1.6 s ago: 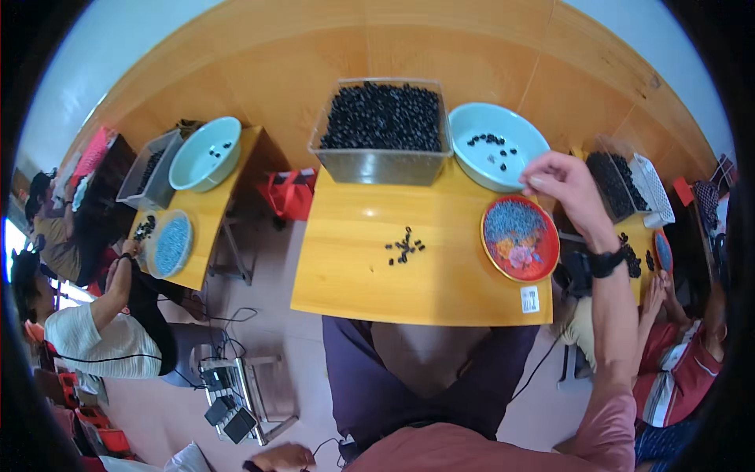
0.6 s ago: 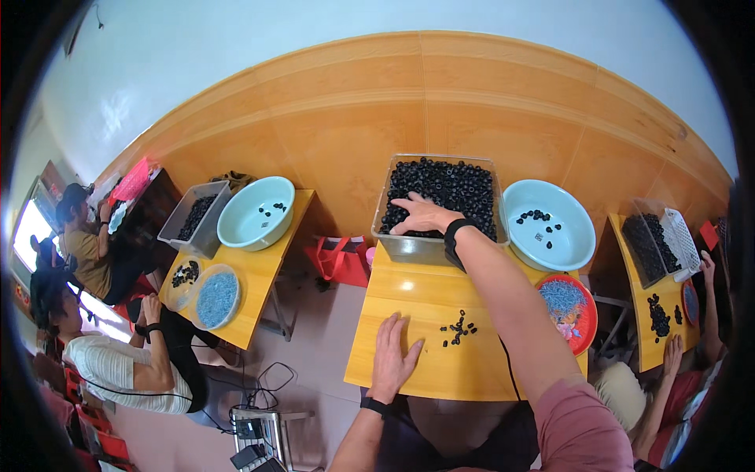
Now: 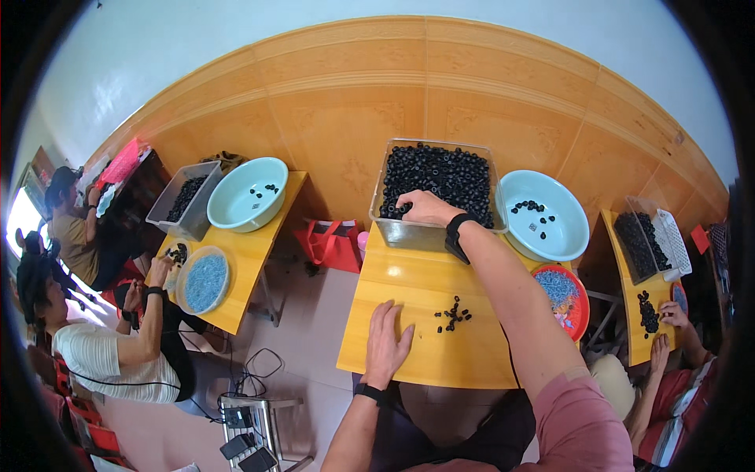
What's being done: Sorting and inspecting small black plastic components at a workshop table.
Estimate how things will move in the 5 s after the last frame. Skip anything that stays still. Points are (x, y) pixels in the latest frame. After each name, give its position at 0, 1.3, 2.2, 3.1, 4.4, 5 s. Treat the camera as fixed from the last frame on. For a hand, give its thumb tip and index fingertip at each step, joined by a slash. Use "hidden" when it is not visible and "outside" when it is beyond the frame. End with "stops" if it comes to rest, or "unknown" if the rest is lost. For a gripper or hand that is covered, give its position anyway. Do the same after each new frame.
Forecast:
handful of black plastic parts: (403, 209) (470, 311) (460, 323) (469, 320) stops
left hand: (411, 329)/(398, 309) (469, 335)/(450, 291) (453, 326)/(446, 292) (478, 338)/(452, 294) stops
right hand: (405, 222)/(399, 207) (465, 306)/(464, 299) (457, 324)/(455, 313) (474, 260)/(492, 240) (498, 248)/(500, 244) (495, 238)/(493, 232)

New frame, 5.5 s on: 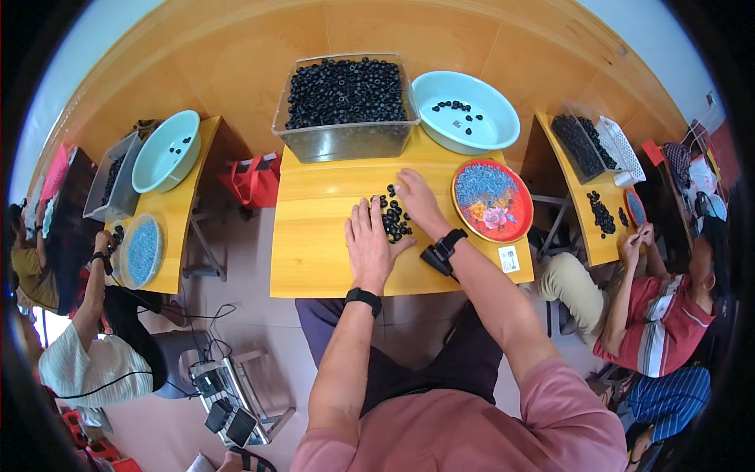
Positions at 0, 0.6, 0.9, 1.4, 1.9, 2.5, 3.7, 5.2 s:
tiny blue plastic insert: hidden hidden hidden hidden hidden hidden (471, 208) (391, 245)
left hand: (410, 241)/(374, 199) (384, 256)/(356, 213) (377, 253)/(358, 223) (383, 246)/(377, 237) (384, 244)/(381, 232) (378, 242)/(378, 234) (385, 247)/(382, 234) (387, 247)/(385, 236)
right hand: (401, 183)/(403, 173) (428, 217)/(426, 209) (413, 236)/(411, 222) (405, 241)/(405, 227) (411, 235)/(410, 222) (414, 233)/(413, 225) (477, 215)/(477, 209) (395, 251)/(398, 244)

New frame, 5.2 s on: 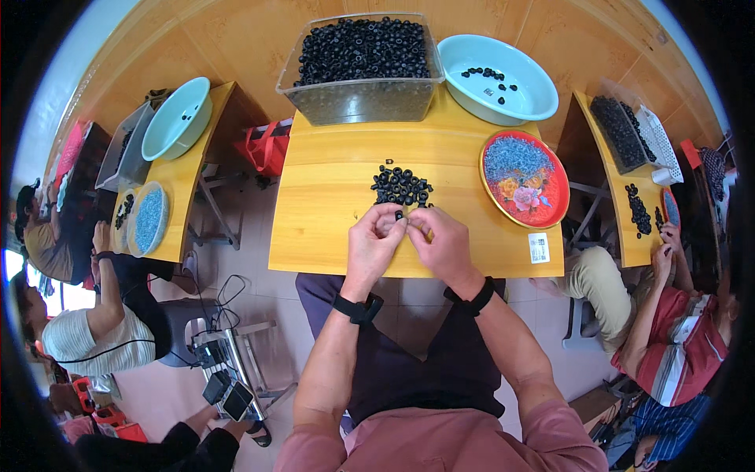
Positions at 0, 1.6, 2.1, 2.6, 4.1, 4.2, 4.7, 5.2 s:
black plastic cap: (399, 215) (409, 218) (380, 214) (420, 235) (417, 226) stops
tiny blue plastic insert: (406, 219) (410, 217) (382, 214) (421, 234) (421, 227) (424, 225) stops
left hand: (402, 222)/(401, 209) (409, 224)/(405, 215) (390, 218)/(388, 210) (417, 239)/(418, 227) (417, 232)/(414, 221) stops
right hand: (410, 227)/(414, 219) (420, 236)/(423, 231) (479, 379)/(486, 369) (462, 241)/(462, 231) (428, 231)/(429, 223) (431, 229)/(432, 221) (430, 230)/(429, 222) (437, 227)/(434, 217)

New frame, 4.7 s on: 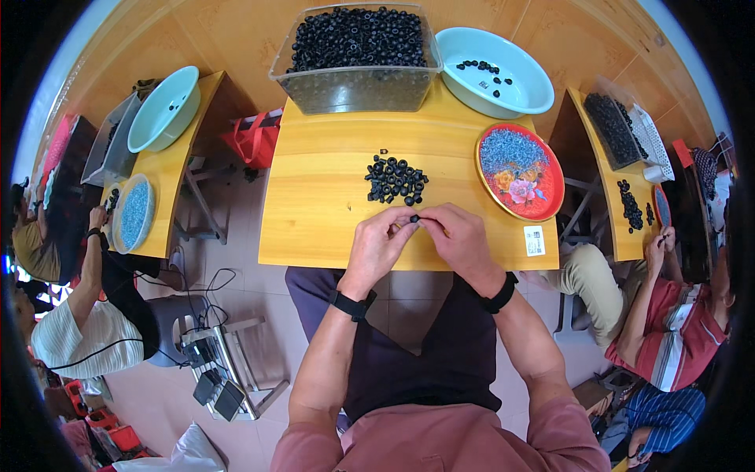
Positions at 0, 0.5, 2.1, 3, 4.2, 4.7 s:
right hand: (426, 222)/(425, 214) (433, 218)/(430, 209) (419, 217)/(412, 211) (417, 213)/(412, 205) (418, 221)/(419, 216) (419, 218)/(416, 210)

